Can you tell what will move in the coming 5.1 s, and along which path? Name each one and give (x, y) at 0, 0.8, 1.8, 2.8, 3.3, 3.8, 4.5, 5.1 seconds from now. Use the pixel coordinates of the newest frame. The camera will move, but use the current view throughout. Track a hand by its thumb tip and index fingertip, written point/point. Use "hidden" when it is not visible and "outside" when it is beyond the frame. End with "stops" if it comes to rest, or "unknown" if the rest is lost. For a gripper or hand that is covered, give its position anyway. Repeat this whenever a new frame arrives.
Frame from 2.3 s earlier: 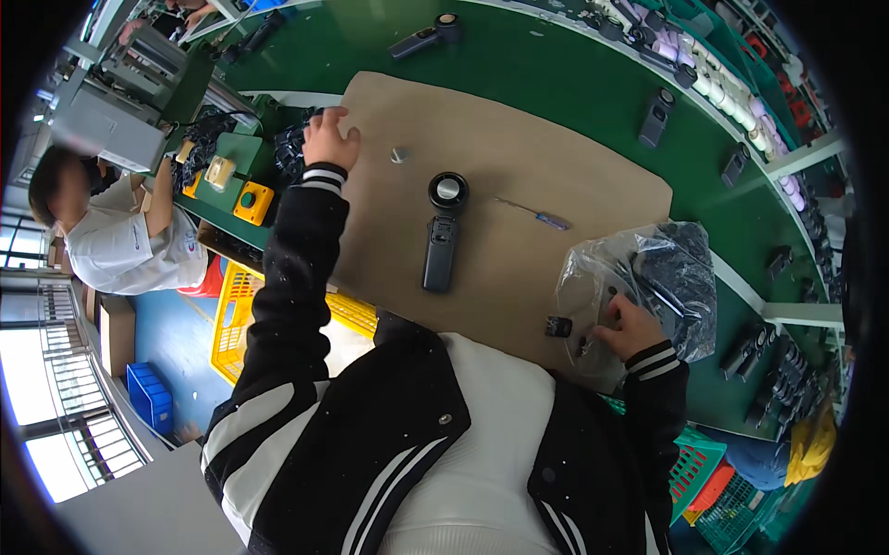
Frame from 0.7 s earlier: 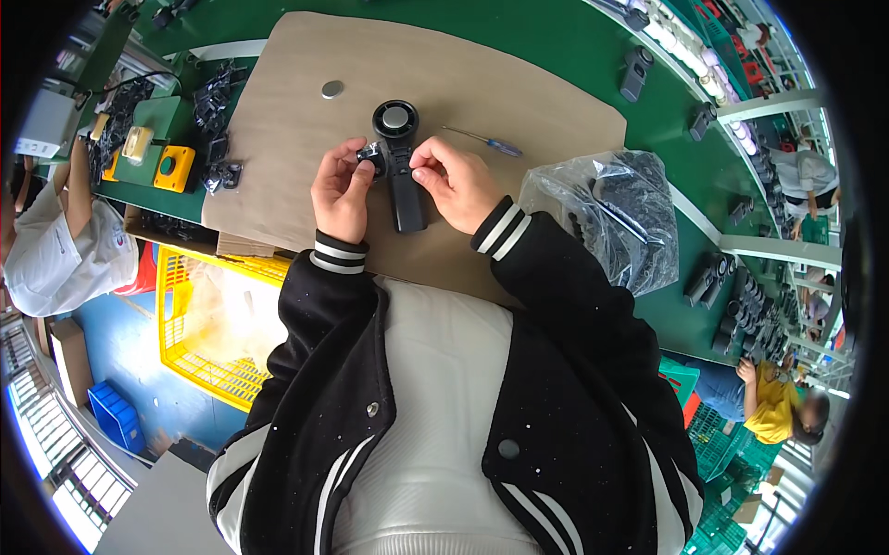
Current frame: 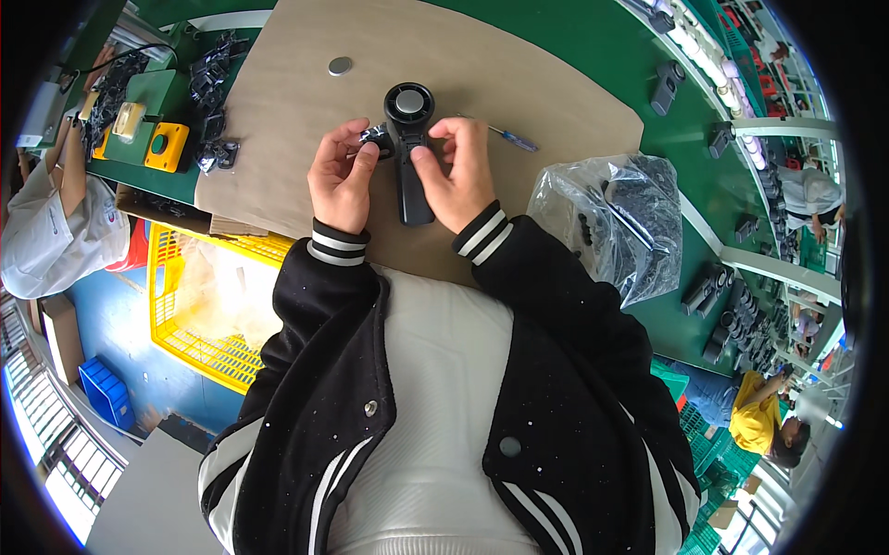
dark gray handheld fan: (413, 151) (411, 151) (440, 125) (525, 87) (658, 74) stops
small blue-handled screwdriver: (501, 133) (501, 133) (501, 133) (501, 133) (501, 133) (497, 133) (486, 134) (457, 132)
small glossy black cover panel: (376, 140) (409, 141) (431, 120) (529, 82) hidden hidden hidden hidden
left hand: (372, 151)/(367, 124) (395, 156)/(389, 137) (415, 152)/(412, 108) (506, 103)/(505, 89) (489, 132)/(497, 112) (487, 138)/(501, 118) (481, 141)/(496, 131) (376, 28)/(387, 2)
right hand: (420, 154)/(427, 142) (426, 159)/(428, 145) (447, 144)/(450, 111) (532, 123)/(504, 132) (609, 90)/(614, 73) (582, 241)/(581, 246) (573, 240)/(583, 238) (578, 250)/(575, 247)

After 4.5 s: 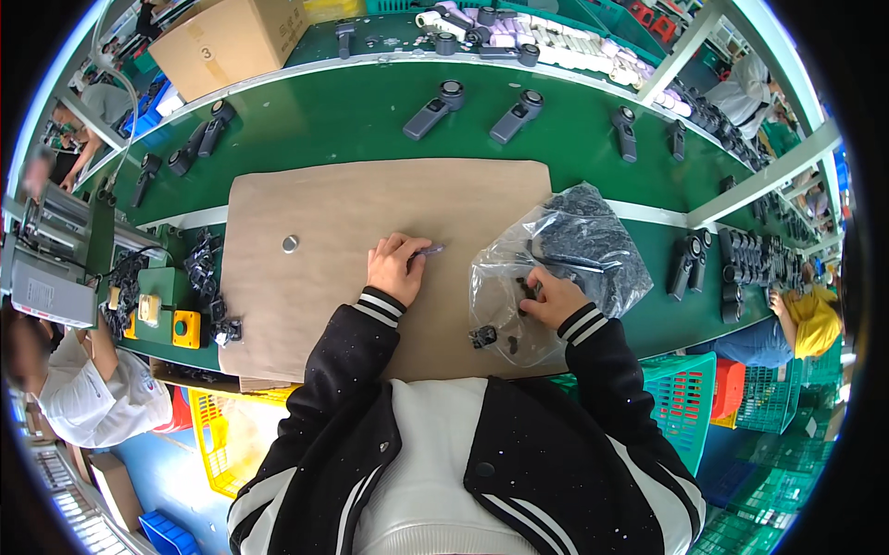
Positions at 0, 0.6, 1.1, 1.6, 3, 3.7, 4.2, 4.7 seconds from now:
dark gray handheld fan: (187, 150) (187, 150) (197, 154) (187, 167) (318, 302) (313, 298) stops
small blue-handled screwdriver: (420, 253) (393, 260) stops
small glossy black cover panel: hidden hidden hidden hidden (206, 310) (294, 296) (308, 296) (318, 294)
left hand: (417, 260)/(425, 246) (303, 205)/(301, 181) (194, 173)/(172, 166) (195, 182)/(181, 177) (218, 328)/(214, 312) (285, 307)/(279, 286) (300, 304)/(295, 287) (311, 304)/(306, 294)
right hand: (529, 303)/(539, 295) (537, 308)/(532, 307) (532, 306)/(523, 305) (527, 301)/(522, 297) (331, 310)/(322, 307) (327, 301)/(330, 292) (318, 304)/(326, 300) (329, 299)/(333, 288)

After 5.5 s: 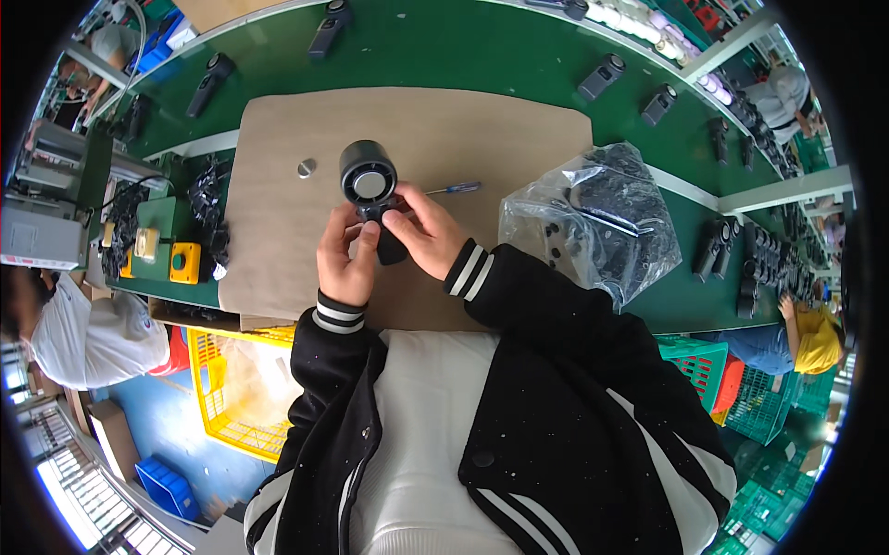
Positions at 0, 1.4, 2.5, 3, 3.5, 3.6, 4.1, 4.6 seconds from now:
dark gray handheld fan: (376, 211) (466, 105) (560, 27) stops
small blue-handled screwdriver: (447, 190) (447, 190) (505, 152) (517, 159) (514, 161) (514, 161) (508, 162) (504, 161)
small glossy black cover panel: (375, 214) (454, 103) hidden hidden hidden hidden hidden hidden
left hand: (373, 228)/(366, 203) (419, 131)/(424, 112) (502, 158)/(500, 149) (508, 169)/(512, 156) (505, 169)/(511, 158) stops
right hand: (392, 216)/(384, 192) (440, 156)/(435, 160) (565, 243)/(574, 249) (544, 250)/(545, 237) (548, 247)/(543, 239) (550, 248)/(544, 240) (547, 244)/(545, 239) (543, 243)/(545, 239)

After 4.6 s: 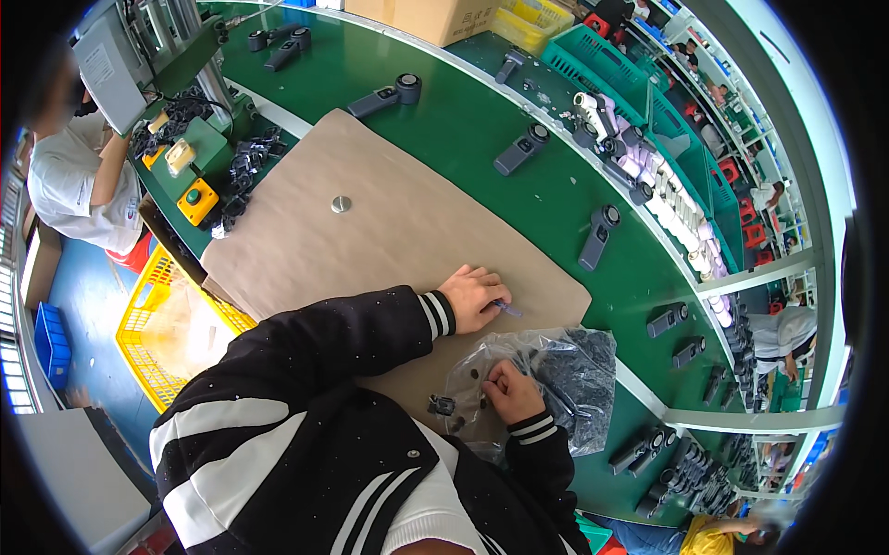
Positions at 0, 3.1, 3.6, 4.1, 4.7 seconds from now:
small blue-handled screwdriver: (499, 304) (484, 295) stops
left hand: (492, 307)/(502, 301) (477, 299)/(487, 293) (475, 297)/(485, 290) stops
right hand: (491, 387)/(495, 384) (482, 370)/(481, 368) stops

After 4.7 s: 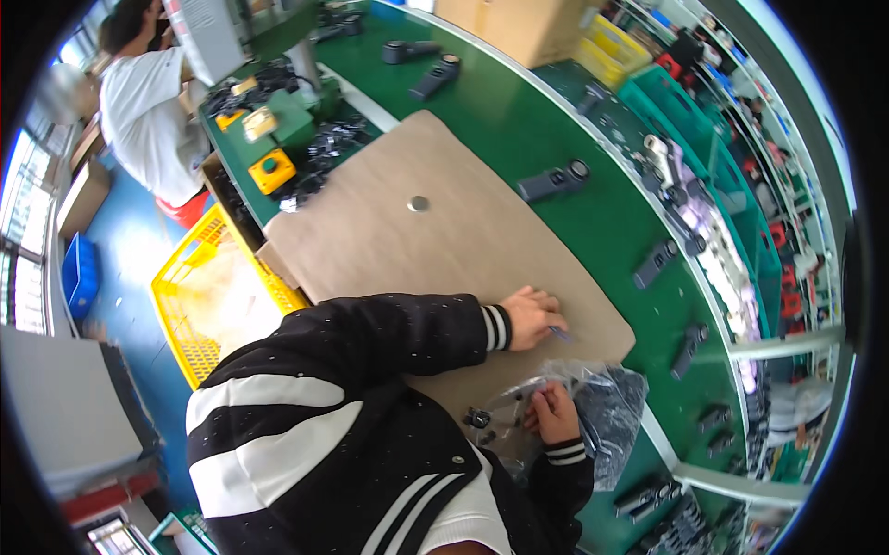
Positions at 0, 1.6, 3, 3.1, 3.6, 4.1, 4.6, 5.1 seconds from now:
small blue-handled screwdriver: (554, 329) (532, 286) (505, 282) (503, 281) (431, 267) (364, 224) (188, 218) hidden
left hand: (541, 328)/(557, 325) (547, 322)/(558, 316) (530, 305)/(535, 298) (514, 298)/(517, 290) (427, 283)/(435, 268) (353, 240)/(362, 229) (192, 218)/(190, 212) (169, 204)/(165, 202)

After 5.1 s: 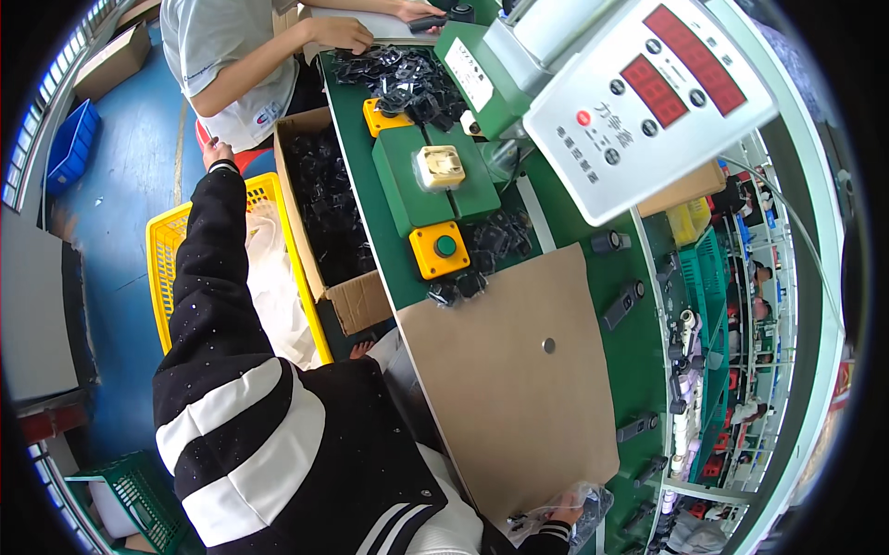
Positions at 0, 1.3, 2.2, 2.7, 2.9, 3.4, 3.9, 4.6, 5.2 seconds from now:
left hand: (223, 142)/(217, 136) (292, 247)/(297, 242) (305, 284)/(299, 257) (357, 256)/(363, 225) (319, 241)/(318, 213) (224, 137)/(217, 122) (248, 210)/(247, 201) (295, 255)/(302, 249) (492, 345)/(503, 333)
right hand: (571, 493)/(566, 496) (568, 485)/(566, 489) (557, 488)/(552, 485) (555, 491)/(550, 487) (558, 490)/(553, 487) (573, 489)/(569, 491) (577, 496)/(577, 501) (560, 489)/(556, 486) (552, 494)/(551, 492)

